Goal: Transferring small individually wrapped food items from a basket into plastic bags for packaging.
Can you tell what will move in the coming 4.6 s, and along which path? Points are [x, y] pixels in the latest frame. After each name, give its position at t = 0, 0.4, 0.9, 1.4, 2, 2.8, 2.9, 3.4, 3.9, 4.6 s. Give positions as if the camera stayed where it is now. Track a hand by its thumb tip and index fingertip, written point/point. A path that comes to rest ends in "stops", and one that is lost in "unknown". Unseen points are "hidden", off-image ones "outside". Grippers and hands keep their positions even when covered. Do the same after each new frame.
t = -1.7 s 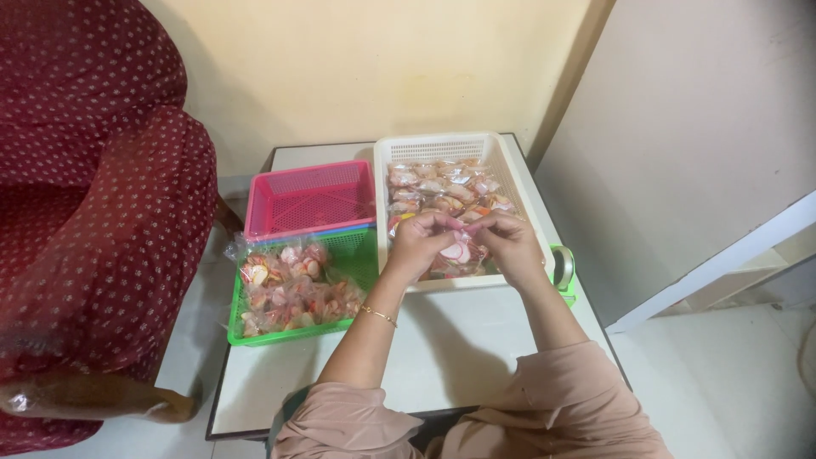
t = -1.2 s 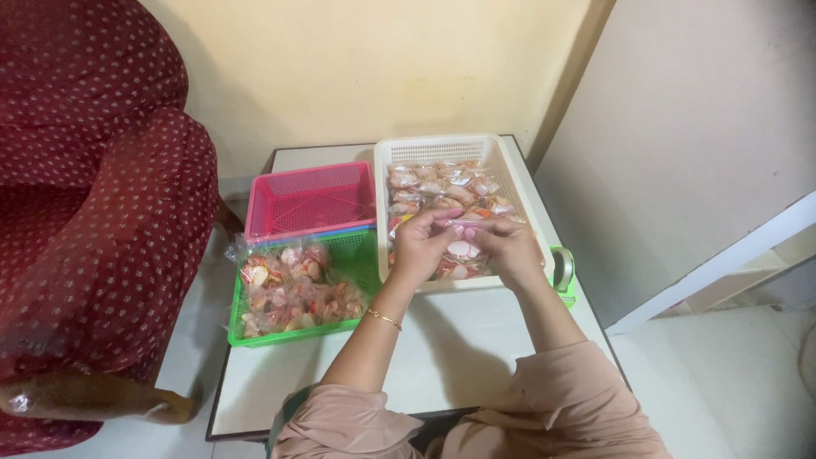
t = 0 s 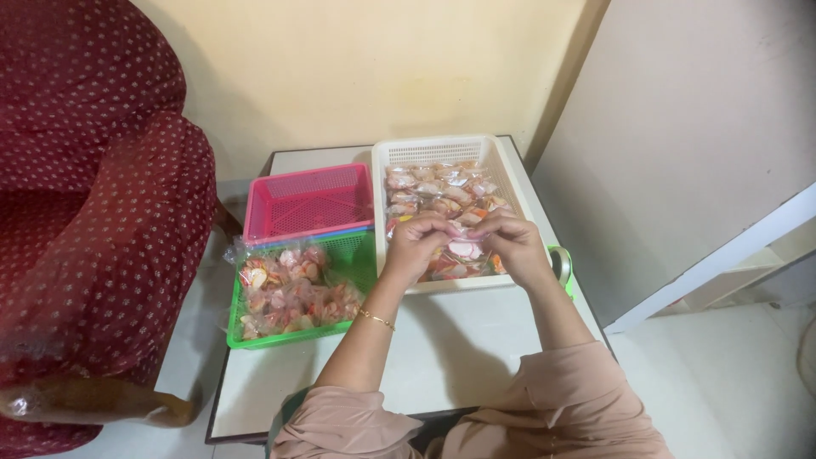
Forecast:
clear bag of round crackers: [464, 252] [465, 251] [460, 238] [464, 234] [464, 234] [464, 234] [463, 234] [465, 235] [464, 229] [493, 240]
left hand: [451, 236]/[456, 231] [456, 241]/[459, 230] [450, 227]/[452, 214] [461, 221]/[458, 216] [464, 225]/[461, 221] [458, 227]/[457, 217] [458, 227]/[457, 219] [465, 227]/[461, 220] [459, 225]/[450, 211] [479, 233]/[477, 225]
right hand: [479, 238]/[470, 233] [478, 237]/[470, 235] [463, 233]/[463, 222] [465, 226]/[467, 217] [468, 223]/[468, 217] [469, 225]/[469, 217] [468, 224]/[467, 215] [473, 222]/[471, 224] [471, 226]/[480, 208] [543, 225]/[541, 218]

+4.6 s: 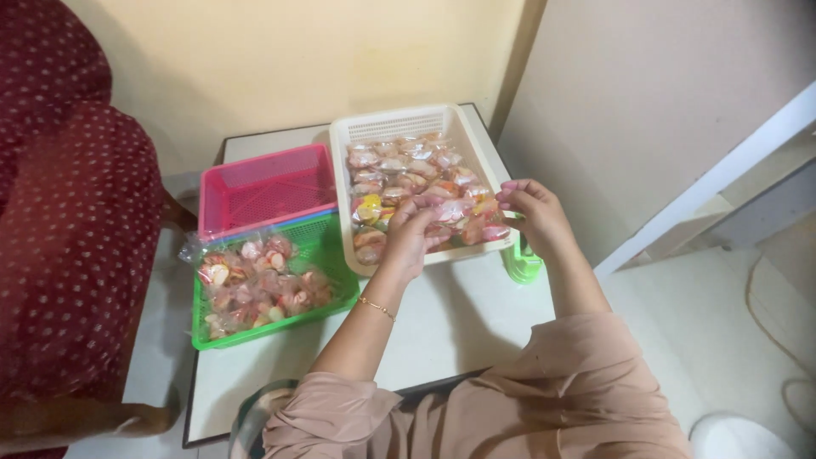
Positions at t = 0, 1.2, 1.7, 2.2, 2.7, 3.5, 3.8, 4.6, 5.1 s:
clear bag of round crackers: [456, 214] [487, 238] [489, 238] [482, 232] [464, 226] [454, 229] [451, 228] [443, 219] [448, 216]
left hand: [442, 208]/[439, 200] [479, 232]/[475, 223] [478, 234]/[476, 224] [471, 230]/[467, 221] [451, 231]/[449, 218] [450, 235]/[448, 224] [445, 233]/[443, 222] [422, 218]/[432, 216] [436, 225]/[428, 210]
right hand: [506, 194]/[504, 187] [537, 263]/[542, 265] [536, 265]/[538, 270] [538, 269]/[539, 273] [471, 243]/[477, 208] [457, 228]/[472, 214] [454, 229]/[465, 215] [454, 227]/[461, 215] [444, 230]/[449, 217]

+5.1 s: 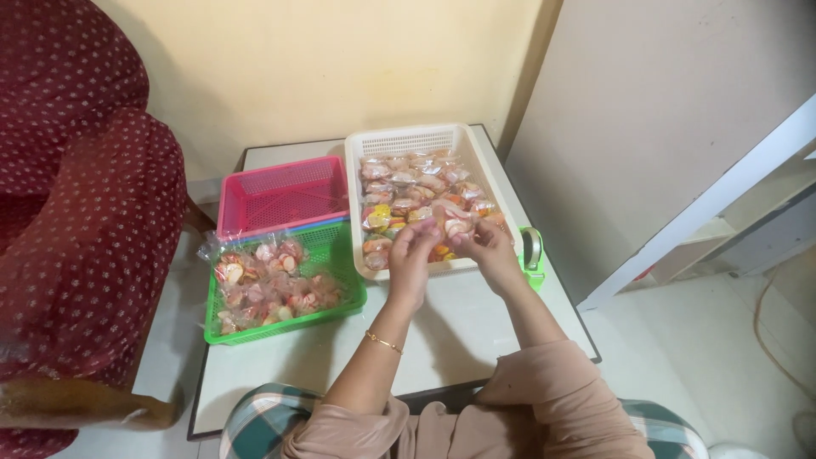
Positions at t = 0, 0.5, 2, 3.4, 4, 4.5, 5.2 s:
clear bag of round crackers: [451, 224] [452, 244] [420, 177] hidden hidden hidden hidden
clear bag of round crackers: [323, 293] [323, 293] hidden [322, 291] [324, 258] [379, 248] [405, 253]
left hand: [440, 231]/[433, 218] [460, 243]/[446, 245] [412, 187]/[408, 177] [300, 275]/[298, 282] [305, 234]/[307, 235] [398, 275]/[383, 228] [387, 241]/[388, 238]
right hand: [447, 237]/[452, 226] [455, 253]/[458, 245] [436, 181]/[429, 170] [347, 272]/[351, 275] [348, 237]/[348, 237] [400, 227]/[396, 223] [417, 228]/[414, 227]

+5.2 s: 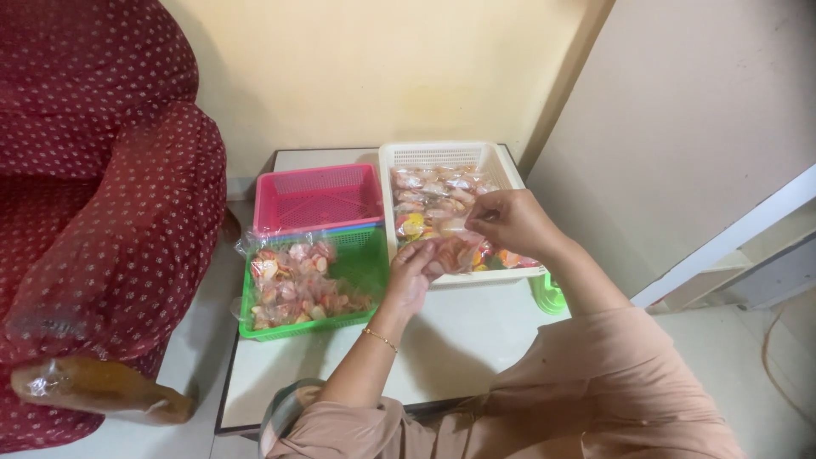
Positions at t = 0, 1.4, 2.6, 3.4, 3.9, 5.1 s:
left hand: [434, 239]/[434, 237] [458, 247]/[451, 232] [441, 237]/[438, 235] [437, 235]/[432, 226] [442, 240]/[437, 234] [431, 236]/[427, 239]
right hand: [475, 226]/[471, 225] [448, 231]/[443, 230] [452, 231]/[453, 222] [467, 221]/[462, 213] [464, 221]/[465, 225] [449, 232]/[449, 234]

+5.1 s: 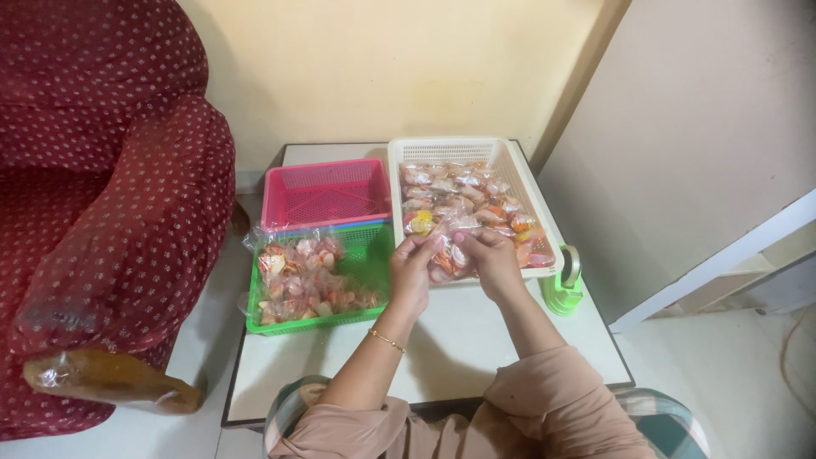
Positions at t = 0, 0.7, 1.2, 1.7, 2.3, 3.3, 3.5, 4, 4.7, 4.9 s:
clear bag of round crackers: [450, 252] [441, 272] [439, 274] [440, 267] [444, 264] [452, 267] [452, 267] [452, 258] stops
left hand: [438, 239]/[434, 242] [436, 240]/[433, 229] [430, 238]/[430, 229] [435, 243]/[435, 223] [446, 239]/[441, 213] [448, 241]/[448, 231] [441, 241]/[445, 233] [455, 243]/[449, 229] stops
right hand: [457, 235]/[457, 237] [446, 252]/[443, 246] [451, 249]/[444, 244] [454, 254]/[445, 247] [453, 252]/[455, 249] [459, 245]/[460, 236] stops

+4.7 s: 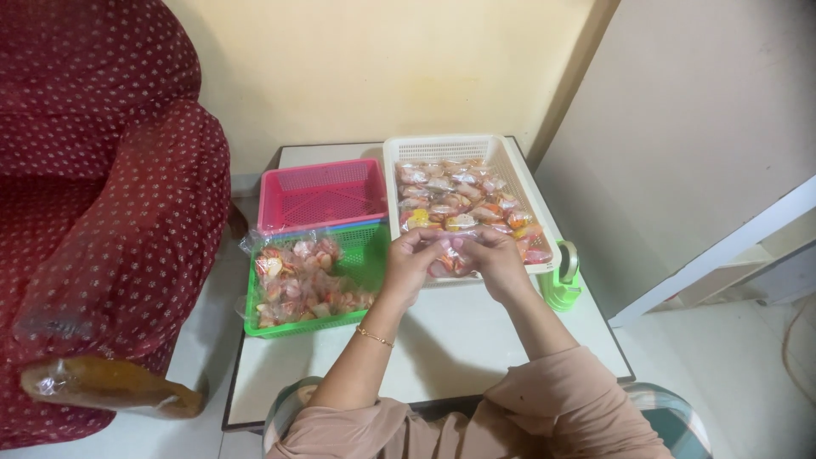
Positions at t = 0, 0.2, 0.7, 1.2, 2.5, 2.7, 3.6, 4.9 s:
clear bag of round crackers: [451, 256] [451, 255] [456, 247] [454, 240] [455, 243] [461, 245] [521, 267] [523, 264]
left hand: [452, 243]/[446, 232] [448, 242]/[443, 231] [459, 248]/[450, 227] [450, 244]/[442, 232] [452, 240]/[446, 231] [458, 242]/[452, 231] [519, 265]/[510, 266] [519, 263]/[512, 264]
right hand: [455, 242]/[454, 236] [457, 242]/[454, 233] [464, 240]/[455, 229] [456, 235]/[460, 222] [459, 238]/[460, 244] [468, 241]/[468, 246] [572, 283]/[576, 287] [572, 298]/[572, 299]

